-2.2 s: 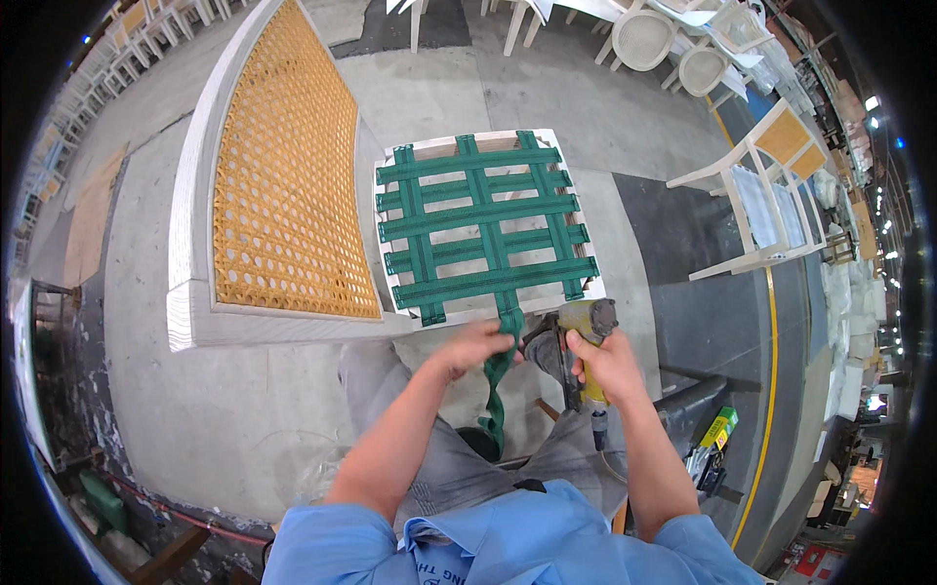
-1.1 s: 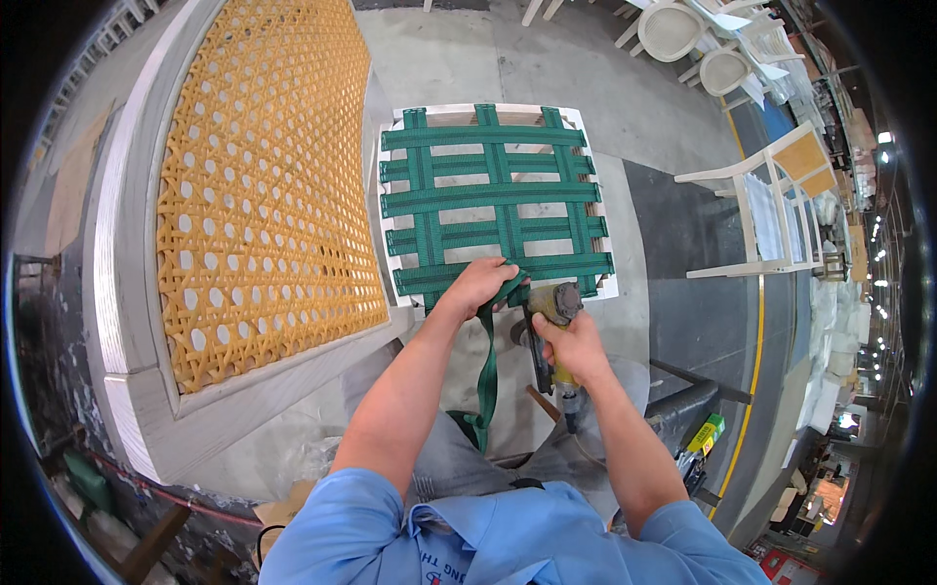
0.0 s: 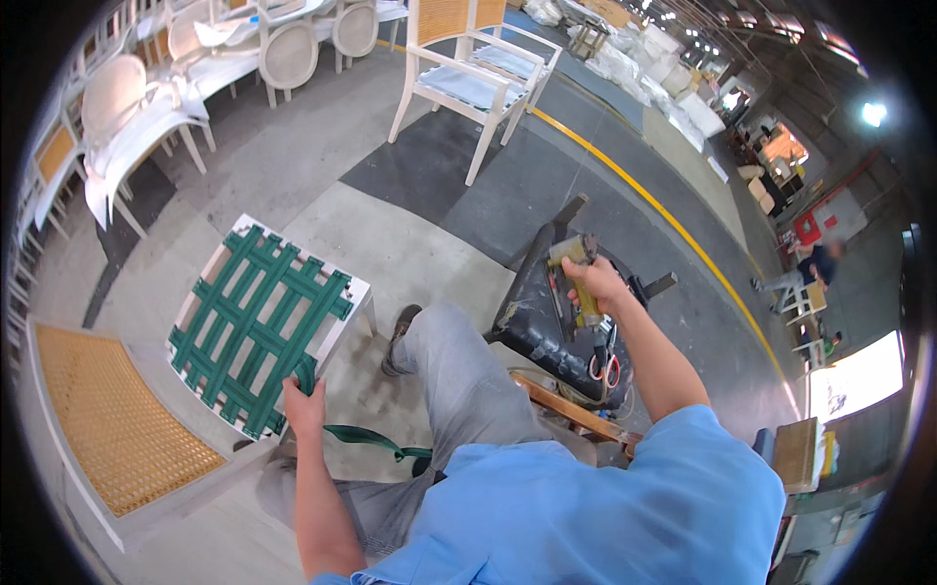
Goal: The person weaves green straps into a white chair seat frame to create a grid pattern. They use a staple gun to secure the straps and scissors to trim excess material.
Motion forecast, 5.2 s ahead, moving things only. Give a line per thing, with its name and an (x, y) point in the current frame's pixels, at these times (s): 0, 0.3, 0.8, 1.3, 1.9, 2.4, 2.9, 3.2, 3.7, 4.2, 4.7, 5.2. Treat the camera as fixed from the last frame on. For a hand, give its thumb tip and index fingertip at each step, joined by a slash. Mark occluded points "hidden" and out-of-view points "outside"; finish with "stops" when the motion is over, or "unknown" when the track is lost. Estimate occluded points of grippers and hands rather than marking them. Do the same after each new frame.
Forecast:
yellow pneumatic staple gun: (577, 284) (545, 303) (539, 283) (539, 283) (539, 283) (539, 283) (539, 283) (539, 283) (539, 283) (539, 283) (539, 283) hidden
red-handled scissors: (605, 360) (596, 353) (586, 345) (614, 337) (353, 348) (340, 365) (463, 271) (605, 337) (600, 338) hidden hidden hidden
long green webbing strap: (334, 430) (330, 423) (321, 427) (331, 423) (307, 417) (305, 421) (300, 441) (328, 423) (320, 417) (348, 413) (324, 415) (326, 394)
left hand: (322, 381)/(295, 377) (308, 384)/(280, 386) (308, 391)/(279, 397) (318, 404)/(325, 406) (275, 386)/(288, 381) (280, 394)/(288, 385) (283, 428)/(281, 415) (323, 411)/(323, 397) (325, 413)/(315, 399) (340, 421)/(339, 418) (288, 404)/(291, 397) (293, 390)/(287, 391)
right hand: (560, 258)/(562, 264) (533, 279)/(532, 292) (584, 342)/(599, 330) (610, 329)/(608, 322) (373, 361)/(357, 335) (353, 369)/(336, 358) (449, 288)/(465, 263) (602, 344)/(614, 340) (591, 347)/(600, 339) (476, 279)/(475, 260) (322, 335)/(314, 322) (275, 376)/(291, 376)

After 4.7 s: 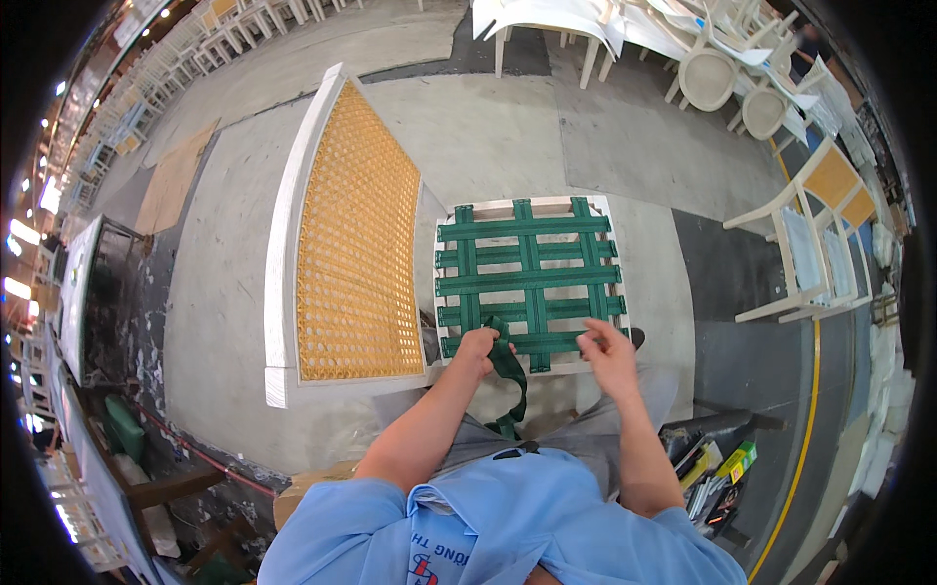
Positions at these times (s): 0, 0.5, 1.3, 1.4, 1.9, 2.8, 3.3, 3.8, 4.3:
long green webbing strap: (508, 366) (526, 356) (506, 342) (513, 341) (509, 338) (499, 312) (506, 304) (505, 307) (504, 314)
left hand: (498, 331)/(505, 329) (510, 326)/(506, 320) (485, 273)/(491, 273) (484, 259)/(496, 260) (475, 254)/(486, 244) (493, 230)/(493, 235) (495, 223)/(496, 227) (488, 226)/(484, 219) (504, 235)/(496, 213)
right hand: (582, 339)/(586, 323) (511, 303)/(520, 317) (507, 264)/(505, 261) (512, 265)/(509, 260) (509, 248)/(514, 254) (509, 225)/(507, 223) (507, 226)/(509, 218) (503, 212)/(504, 213) (500, 208)/(502, 209)

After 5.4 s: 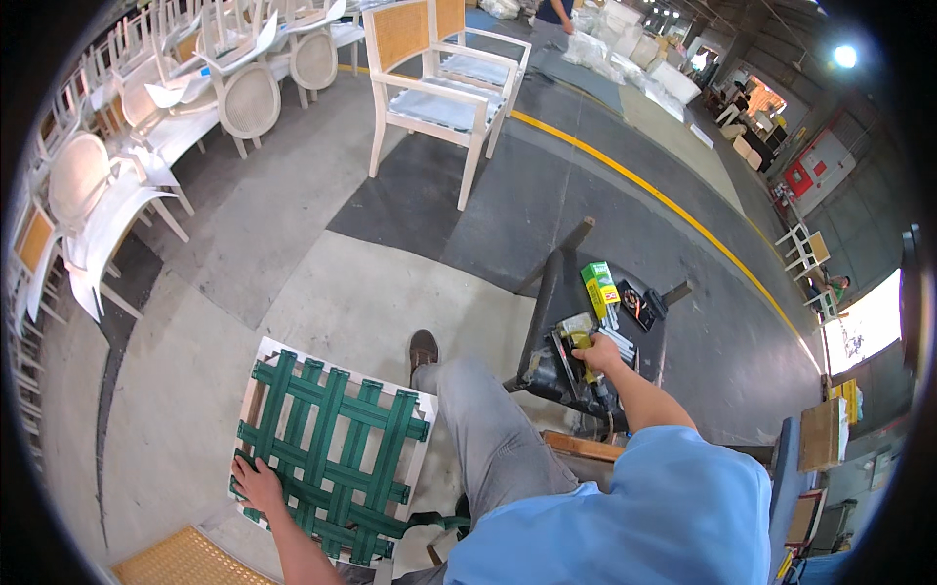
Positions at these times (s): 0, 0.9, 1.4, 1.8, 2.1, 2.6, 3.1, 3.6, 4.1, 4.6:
yellow pneumatic staple gun: (580, 351) (254, 431) (249, 447) (249, 448) (247, 451) (248, 457) (249, 457) (253, 443) (517, 321) (582, 345)
long green webbing strap: (344, 512) (344, 514) (352, 521) (356, 526) (378, 528) (379, 527) (379, 527) (379, 527) (379, 527) (386, 525)
left hand: (258, 460)/(236, 455) (266, 458)/(239, 449) (266, 460)/(238, 450) (277, 471)/(250, 467) (318, 480)/(291, 477) (317, 478)/(292, 476) (317, 478)/(291, 476) (317, 477)/(292, 474) (315, 490)/(295, 483) (434, 518)/(428, 508)
right hand: (575, 356)/(590, 347) (229, 437)/(241, 431) (222, 454)/(235, 448) (223, 457)/(235, 452) (220, 458)/(233, 453) (223, 463)/(237, 459) (226, 463)/(238, 458) (228, 451)/(240, 444) (482, 314)/(488, 307) (566, 329)/(568, 332)

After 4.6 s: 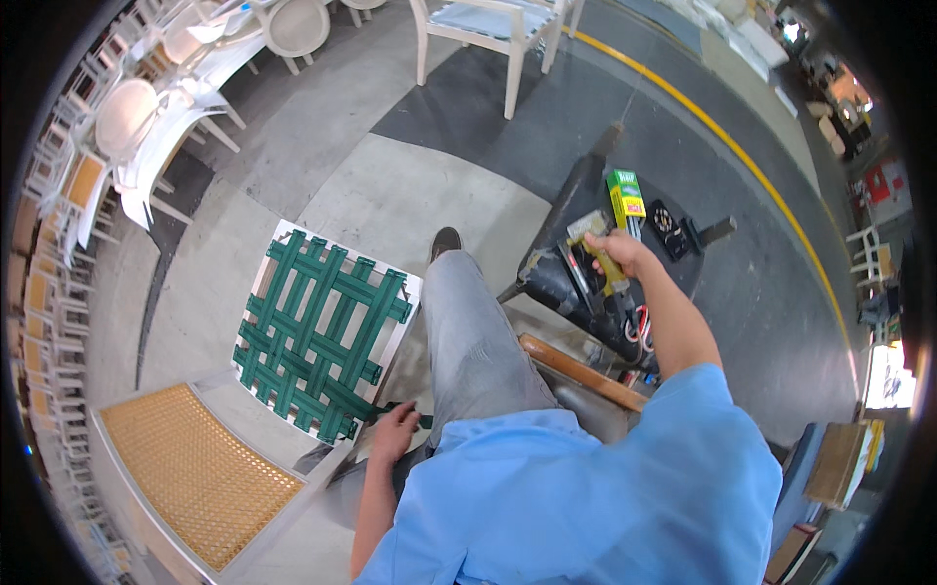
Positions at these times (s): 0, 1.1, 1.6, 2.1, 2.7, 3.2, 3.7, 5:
long green webbing strap: (366, 411) (377, 425) (373, 430) (382, 424) (347, 429) (347, 429) (347, 429) (358, 375)
large roll of green webbing: hidden hidden (581, 496) (651, 433) (483, 189) (545, 241) (516, 251) (516, 251)
left hand: (414, 413)/(414, 404) (448, 446)/(453, 449) (442, 471)/(451, 467) (400, 435)/(405, 432) (375, 374)/(352, 354) (379, 384)/(356, 368) (382, 373)/(358, 357) (358, 381)/(369, 387)
right hand: (580, 238)/(586, 245) (576, 445)/(574, 422) (585, 516)/(585, 491) (722, 455)/(731, 412) (505, 178)/(526, 171) (532, 221)/(547, 190) (456, 212)/(467, 196) (388, 333)/(395, 341)

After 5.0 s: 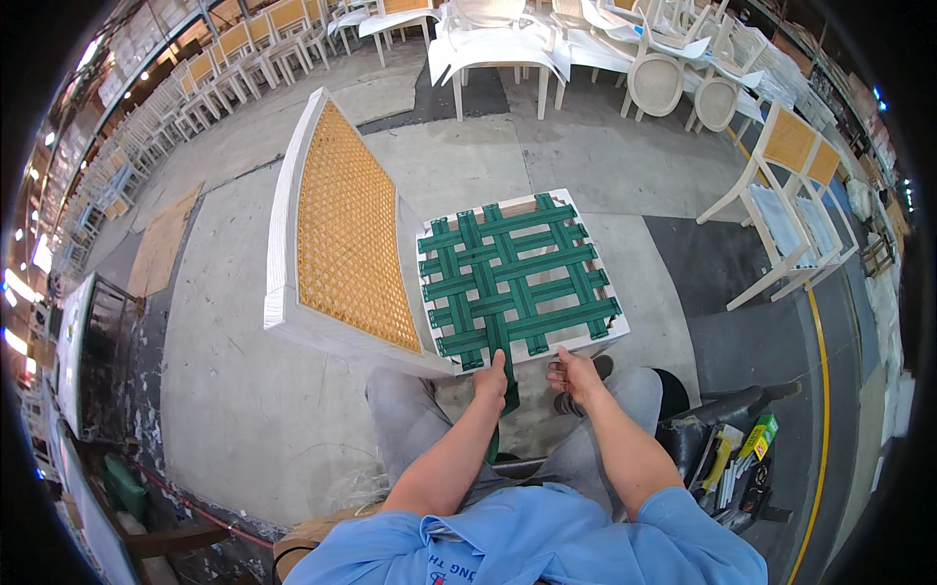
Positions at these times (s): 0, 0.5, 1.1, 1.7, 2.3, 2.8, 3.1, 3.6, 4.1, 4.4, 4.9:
yellow pneumatic staple gun: (717, 458) (717, 458) (717, 458) (717, 458) (717, 458) (717, 458) (717, 458) (717, 458) (717, 458) (716, 457) (740, 446)
long green webbing strap: (499, 347) (509, 376) (508, 373) (498, 354) (500, 370) (493, 396) (484, 410) (482, 407) (472, 363) (484, 352) (512, 353)
left hand: (497, 350)/(491, 362) (521, 405)/(523, 421) (507, 374)/(516, 388) (499, 360)/(515, 367) (500, 378)/(511, 380) (485, 381)/(499, 384) (481, 373)/(496, 377) (488, 375)/(497, 377) (487, 342)/(492, 342) (496, 342)/(506, 337) (495, 339)/(505, 335)
right hand: (557, 347)/(549, 356) (504, 365)/(499, 374) (513, 396)/(515, 392) (517, 377)/(508, 387) (521, 352)/(500, 354) (519, 356)/(499, 355) (525, 360)/(506, 360) (521, 363)/(503, 365) (538, 371)/(531, 377) (726, 447)/(732, 453) (724, 449)/(738, 435)

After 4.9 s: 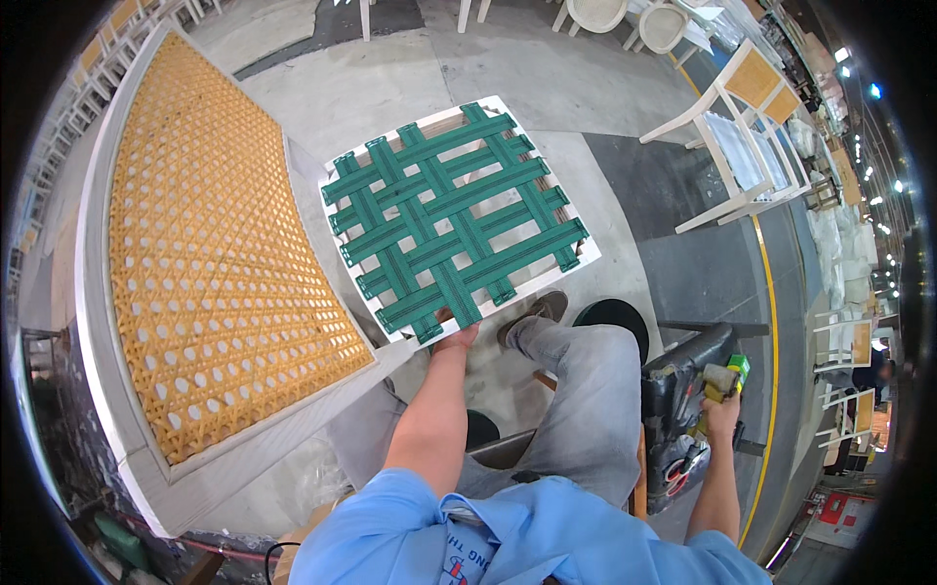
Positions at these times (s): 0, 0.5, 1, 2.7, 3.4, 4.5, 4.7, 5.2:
yellow pneumatic staple gun: (717, 392) (551, 340) (520, 340) (629, 372) (669, 377) (570, 358) (569, 352) (577, 361)
strip of metal staples: hidden hidden hidden (707, 430) (707, 430) (622, 332) (589, 342) (585, 350)
left hand: (437, 290)/(448, 284) (443, 287)/(452, 279) (461, 286)/(469, 274) (602, 375)/(615, 358) (662, 388)/(669, 396) (599, 379)/(586, 354) (613, 384)/(595, 356) (620, 403)/(606, 369)
right hand: (703, 396)/(716, 381) (532, 329)/(537, 328) (483, 326)/(496, 332) (679, 357)/(645, 344) (692, 383)/(667, 384) (624, 345)/(627, 338) (589, 351)/(593, 339) (597, 308)/(577, 321)

